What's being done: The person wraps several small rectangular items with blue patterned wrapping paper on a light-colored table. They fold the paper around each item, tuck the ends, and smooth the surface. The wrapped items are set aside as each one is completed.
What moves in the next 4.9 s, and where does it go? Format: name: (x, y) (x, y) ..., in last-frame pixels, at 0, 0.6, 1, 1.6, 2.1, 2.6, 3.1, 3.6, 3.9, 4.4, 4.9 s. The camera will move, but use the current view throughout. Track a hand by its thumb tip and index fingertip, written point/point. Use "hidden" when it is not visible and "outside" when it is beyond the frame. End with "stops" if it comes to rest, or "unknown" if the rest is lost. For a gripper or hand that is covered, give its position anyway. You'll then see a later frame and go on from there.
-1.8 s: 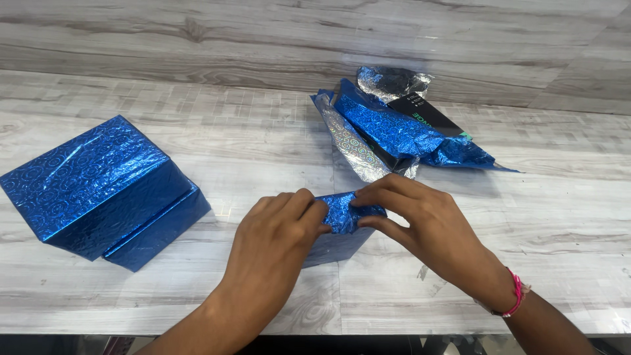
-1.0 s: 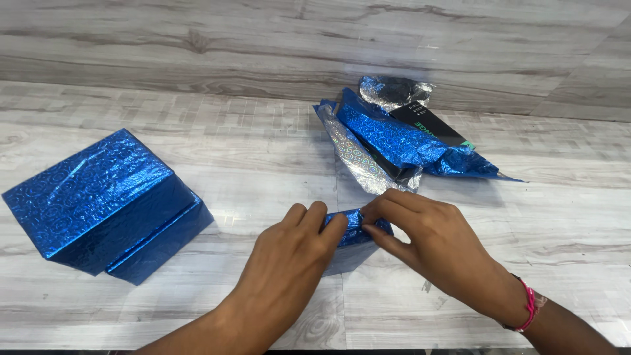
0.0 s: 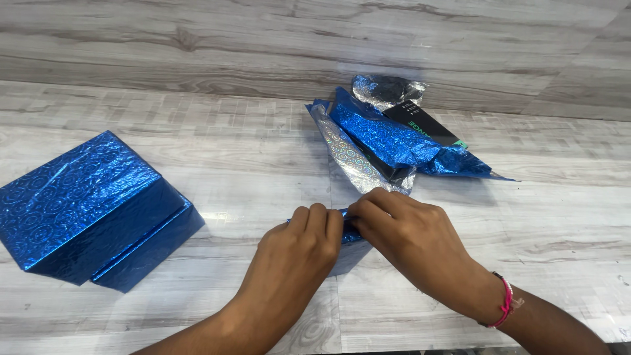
small blue foil-wrapped box: (347, 240) (337, 239) (336, 235) (338, 219) (339, 220) (321, 240) (341, 233) (348, 222) (335, 231) stops
left hand: (299, 252)/(315, 232) (309, 261)/(318, 231) (321, 260)/(320, 238) (342, 264)/(329, 240) (330, 239)/(342, 201) (301, 235)/(317, 205) (317, 228)/(335, 207) (335, 236)/(346, 212) (337, 244)/(345, 213) (339, 248)/(346, 215) (339, 248)/(345, 206)
right hand: (357, 226)/(359, 215) (370, 240)/(364, 224) (375, 245)/(359, 224) (368, 227)/(354, 214) (365, 231)/(360, 214) outside/(472, 320) (458, 348)/(466, 341) (428, 320)/(429, 303) (362, 240)/(359, 226) (358, 236)/(357, 225) (350, 232)/(360, 212)

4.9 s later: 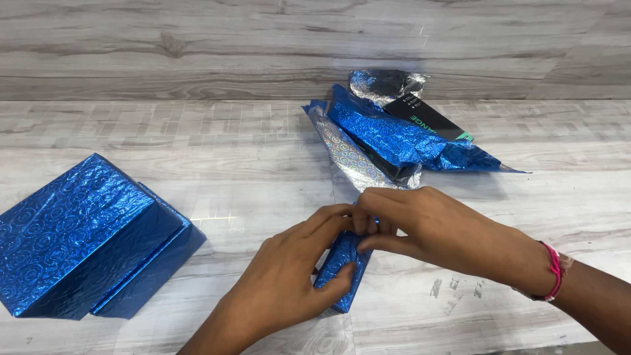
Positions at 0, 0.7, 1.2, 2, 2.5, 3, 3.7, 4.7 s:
small blue foil-wrapped box: (345, 260) (343, 253) (346, 249) (306, 229) (233, 180) (192, 163) stops
blue and silver wrapping paper sheet: (370, 139) (370, 139) (370, 139) (370, 139) (370, 139) (372, 144) (341, 182) (334, 214)
black box with green print: (377, 160) (377, 160) (377, 160) (377, 160) (377, 160) (379, 156) (350, 166) (322, 220)
left hand: (349, 270)/(352, 221) (348, 267)/(353, 228) (345, 263)/(347, 242) (305, 269)/(276, 228) (263, 192)/(269, 160) (306, 176)/(305, 138) (305, 266)/(314, 258) (275, 268)/(270, 249)
right hand: (360, 252)/(369, 229) (370, 258)/(361, 244) (366, 260)/(360, 247) (374, 272)/(370, 227) (389, 214)/(393, 175) (406, 202)/(391, 158) (391, 237)/(377, 191) (408, 225)/(402, 226)

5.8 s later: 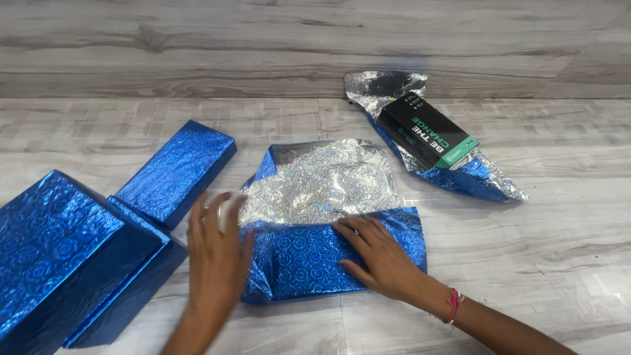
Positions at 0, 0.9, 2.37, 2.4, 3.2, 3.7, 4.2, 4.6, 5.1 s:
blue and silver wrapping paper sheet: (330, 227) (326, 222) (333, 253) (333, 254) (330, 256) (329, 259) (320, 266) (327, 266) (323, 272)
left hand: (257, 236)/(245, 202) (326, 298)/(324, 229) (326, 299)/(316, 246) (326, 298)/(316, 245) (328, 295)/(326, 254) (330, 292)/(328, 257) (291, 295)/(271, 263) (266, 318)/(251, 275) (282, 312)/(289, 271)
right hand: (341, 262)/(337, 223) (383, 179)/(383, 167) (356, 188)/(349, 184) (346, 190)/(342, 185) (325, 210)/(338, 208) (334, 242)/(331, 224) (334, 286)/(333, 221) (335, 304)/(336, 245) (359, 300)/(334, 271)

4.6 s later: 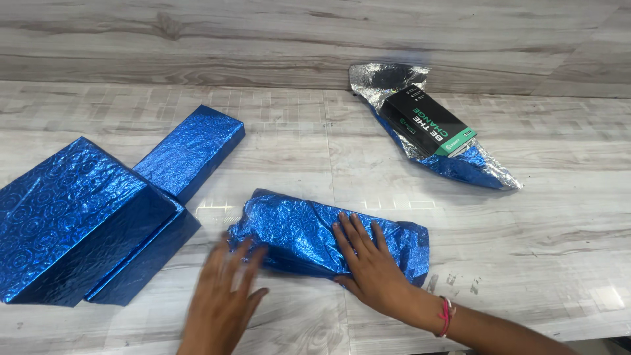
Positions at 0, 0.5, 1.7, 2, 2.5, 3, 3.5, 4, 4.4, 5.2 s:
blue and silver wrapping paper sheet: (327, 239) (322, 244) (318, 245) (320, 246) (321, 245) (323, 219) (315, 201) (317, 197) (318, 194) (305, 189)
left hand: (269, 290)/(257, 248) (284, 288)/(291, 249) (283, 292)/(293, 272) (284, 294)/(294, 273) (284, 295)/(292, 280) (278, 235)/(288, 225) (286, 218)/(286, 200) (273, 209)/(288, 201) (311, 201)/(298, 174) (299, 198)/(294, 171)
right hand: (334, 281)/(335, 225) (357, 277)/(334, 248) (342, 283)/(331, 219) (344, 283)/(332, 225) (345, 282)/(330, 222) (352, 224)/(332, 200) (344, 220)/(336, 186) (351, 199)/(350, 193) (349, 203)/(349, 197) (476, 303)/(474, 277)

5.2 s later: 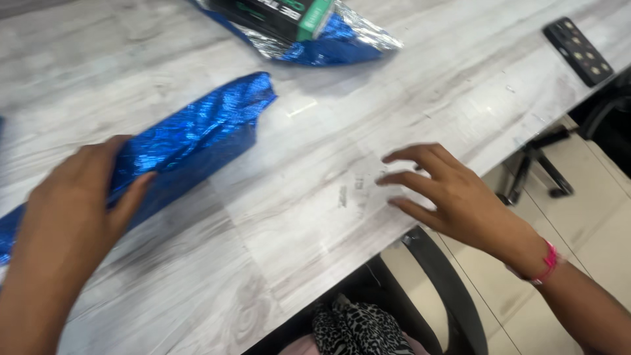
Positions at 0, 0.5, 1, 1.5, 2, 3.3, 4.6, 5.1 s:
blue and silver wrapping paper sheet: (153, 163) (171, 164) (167, 167) (157, 170) (161, 166) (167, 167) (215, 166) (186, 193)
left hand: (147, 178)/(122, 144) (162, 173)/(139, 139) (173, 177)/(149, 145) (168, 177)/(142, 143) (173, 174)/(146, 140) (187, 175)/(151, 150) (187, 256)/(92, 181) (139, 254)/(90, 195)
right hand: (389, 212)/(381, 187) (404, 258)/(409, 244) (411, 262)/(415, 247) (175, 183)/(175, 169) (175, 172)/(176, 153) (170, 157)/(178, 142) (236, 180)/(230, 143) (232, 206)/(223, 168)

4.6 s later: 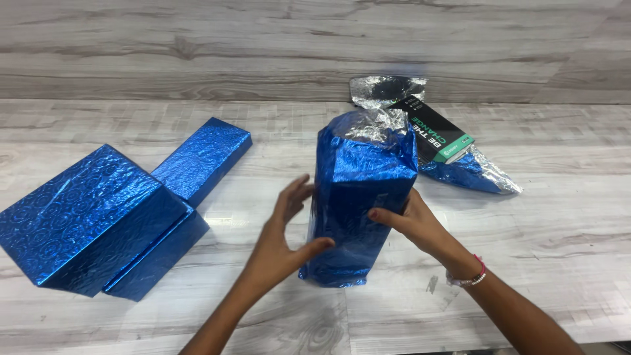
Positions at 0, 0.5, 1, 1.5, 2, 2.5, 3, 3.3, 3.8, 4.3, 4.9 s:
blue and silver wrapping paper sheet: (357, 200) (338, 208) (342, 216) (344, 223) (340, 221) (345, 222) (338, 225) (332, 226) (343, 224) (343, 216) (343, 215)
left hand: (332, 244)/(303, 178) (314, 226)/(304, 184) (326, 245)/(297, 180) (328, 251)/(303, 185) (329, 248)/(301, 179) (326, 248)/(298, 176) (327, 249)/(298, 178) (332, 260)/(312, 181) (317, 228)/(312, 211) (308, 227)/(308, 207) (302, 228)/(291, 157)
right hand: (370, 214)/(370, 190) (356, 233)/(355, 207) (375, 226)/(373, 191) (357, 221)/(368, 207) (355, 246)/(356, 204) (406, 214)/(415, 193) (310, 242)/(326, 220) (321, 237)/(327, 218) (392, 239)/(402, 157) (367, 225)/(381, 164) (367, 219)/(382, 161)

